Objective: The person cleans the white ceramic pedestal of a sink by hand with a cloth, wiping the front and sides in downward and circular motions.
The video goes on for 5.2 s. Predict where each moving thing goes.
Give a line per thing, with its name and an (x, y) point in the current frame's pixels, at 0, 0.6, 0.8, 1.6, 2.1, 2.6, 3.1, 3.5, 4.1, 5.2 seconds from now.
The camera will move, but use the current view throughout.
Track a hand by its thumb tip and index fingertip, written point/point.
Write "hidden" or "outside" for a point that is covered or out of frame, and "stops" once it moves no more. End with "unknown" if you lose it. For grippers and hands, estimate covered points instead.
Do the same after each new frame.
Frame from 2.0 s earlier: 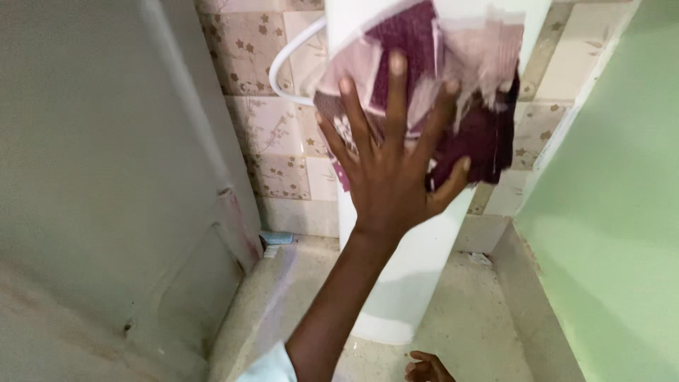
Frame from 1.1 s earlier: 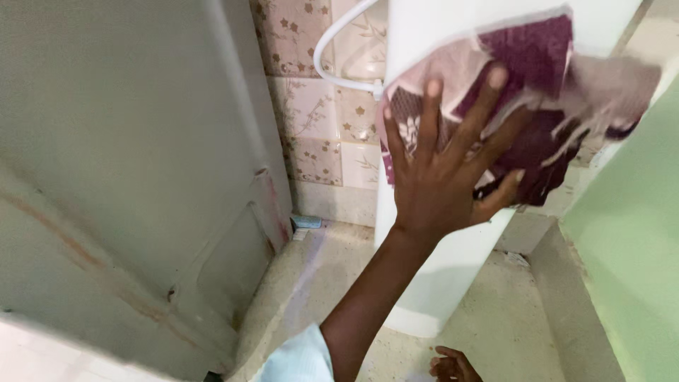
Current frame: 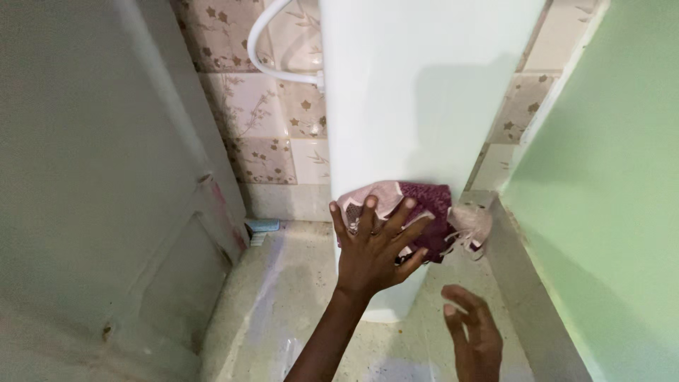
maroon and pink patterned cloth: (412, 220) (377, 241) (350, 171) (338, 255) (340, 154) (341, 285) (418, 3) (446, 142) (472, 43) (516, 63)
left hand: (426, 246)/(429, 213) (401, 265)/(382, 235) (396, 196)/(348, 158) (357, 261)/(344, 246) (379, 175)/(337, 148) (353, 285)/(335, 277) (439, 1)/outside (455, 209)/(495, 165) (521, 90)/(556, 7) (537, 75)/outside
right hand: (448, 307)/(452, 292) (419, 88)/outside (420, 96)/(477, 5) (451, 98)/(475, 17) (453, 108)/(483, 33) (440, 119)/(479, 60) (447, 149)/(477, 97) (429, 247)/(444, 215) (447, 295)/(456, 269) (501, 301)/(499, 291)

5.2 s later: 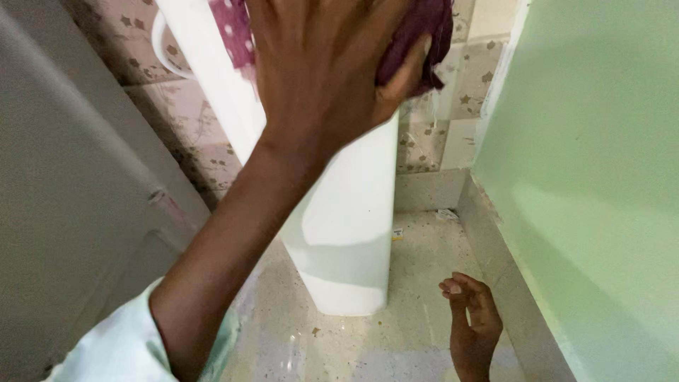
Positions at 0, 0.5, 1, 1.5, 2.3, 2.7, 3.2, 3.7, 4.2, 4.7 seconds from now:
maroon and pink patterned cloth: (387, 42) (379, 234) (378, 35) (382, 150) outside (372, 184) outside (290, 68) (280, 115) outside
left hand: (411, 53)/outside (389, 287)/(408, 246) (441, 51)/outside (407, 223)/(418, 151) (313, 241)/(247, 183) (297, 253)/(234, 192) (297, 241)/(253, 196) (302, 254)/(269, 198) (298, 263)/(271, 208) (302, 269)/(273, 214)
right hand: (455, 289)/(454, 278) (449, 287)/(448, 280) (442, 297)/(440, 291) (370, 263)/(415, 204) (226, 86)/outside (330, 252)/(343, 208) (203, 78)/outside (237, 168)/(263, 122) (240, 201)/(269, 150) (184, 68)/outside

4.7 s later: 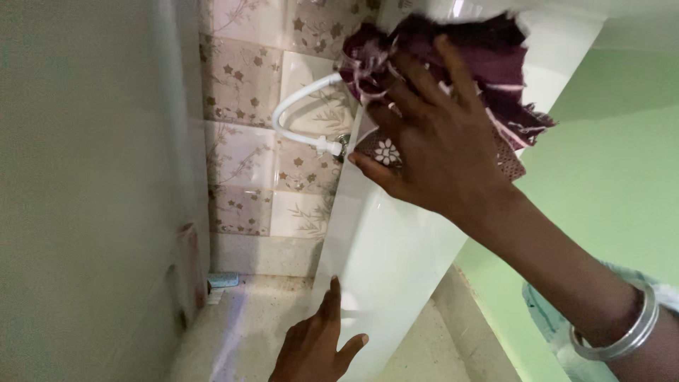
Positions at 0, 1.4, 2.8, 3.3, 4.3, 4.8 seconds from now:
maroon and pink patterned cloth: (446, 90) (364, 281) (381, 291) (463, 163) (410, 243) (412, 243)
left hand: (363, 339)/(328, 282) (322, 311)/(308, 255) (354, 312)/(325, 285) (362, 309)/(336, 272) (359, 299)/(349, 275) (360, 306)/(344, 281)
right hand: (354, 167)/(386, 124) (332, 327)/(337, 302) (356, 343)/(364, 315) (397, 222)/(441, 159) (378, 314)/(379, 255) (353, 294)/(380, 242)

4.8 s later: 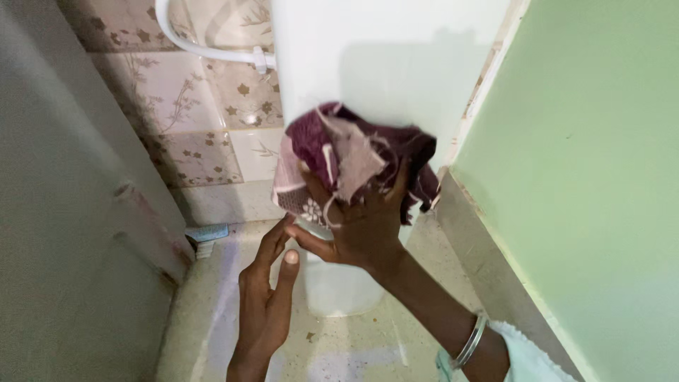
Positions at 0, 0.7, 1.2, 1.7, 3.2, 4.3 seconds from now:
maroon and pink patterned cloth: (355, 161) (402, 59) (412, 113) (388, 199) (418, 165) (456, 200)
left hand: (293, 247)/(284, 218) (342, 208)/(289, 105) (381, 159)/(313, 16) (377, 153)/(312, 25) (352, 176)/(305, 101) (375, 148)/(300, 64)
right hand: (289, 232)/(306, 165) (318, 164)/(368, 58) (342, 180)/(384, 124) (345, 239)/(368, 194) (397, 198)/(410, 169) (465, 175)/(424, 157)

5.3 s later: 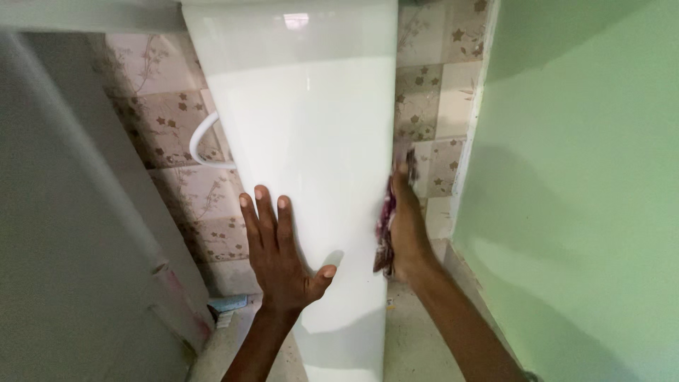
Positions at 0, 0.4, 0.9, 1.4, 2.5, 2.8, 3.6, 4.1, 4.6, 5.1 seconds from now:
maroon and pink patterned cloth: (390, 212) (365, 161) (367, 258) (315, 165) (336, 314) (343, 298) (344, 333) (316, 181) (341, 342) (321, 213)
left hand: (334, 265)/(282, 201) (330, 284)/(282, 208) (329, 325)/(277, 254) (293, 349)/(271, 305) (219, 337)/(257, 295) (213, 341)/(255, 295) (244, 340)/(254, 299) (237, 334)/(259, 299) (228, 337)/(262, 305) (216, 337)/(262, 305)
right hand: (405, 158)/(395, 169) (305, 210)/(325, 163) (349, 299)/(341, 266) (268, 222)/(254, 182) (318, 346)/(301, 312) (338, 345)/(342, 322) (338, 370)/(344, 350) (267, 238)/(276, 185) outside/(339, 353) (297, 261)/(259, 232)

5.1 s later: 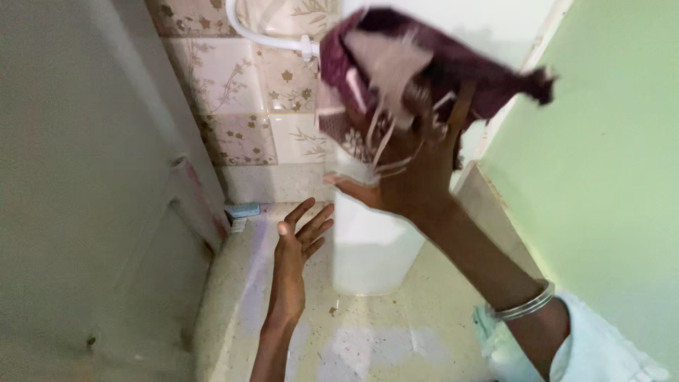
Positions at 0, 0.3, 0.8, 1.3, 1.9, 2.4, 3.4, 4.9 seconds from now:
maroon and pink patterned cloth: (414, 85) (375, 259) (435, 69) (372, 264) (398, 154) (377, 66) (391, 170) (371, 247)
left hand: (282, 220)/(313, 197) (294, 219)/(314, 195) (294, 220)/(313, 198) (315, 231)/(322, 209) (436, 249)/(377, 186) (421, 114)/(362, 58) (416, 179)/(401, 173) (401, 248)/(336, 233)
right hand: (361, 150)/(341, 99) (365, 302)/(375, 270) (360, 157)/(394, 97) (365, 306)/(370, 280) (376, 234)/(376, 183) (408, 253)/(433, 207) (445, 260)/(440, 212) (462, 257)/(435, 224)

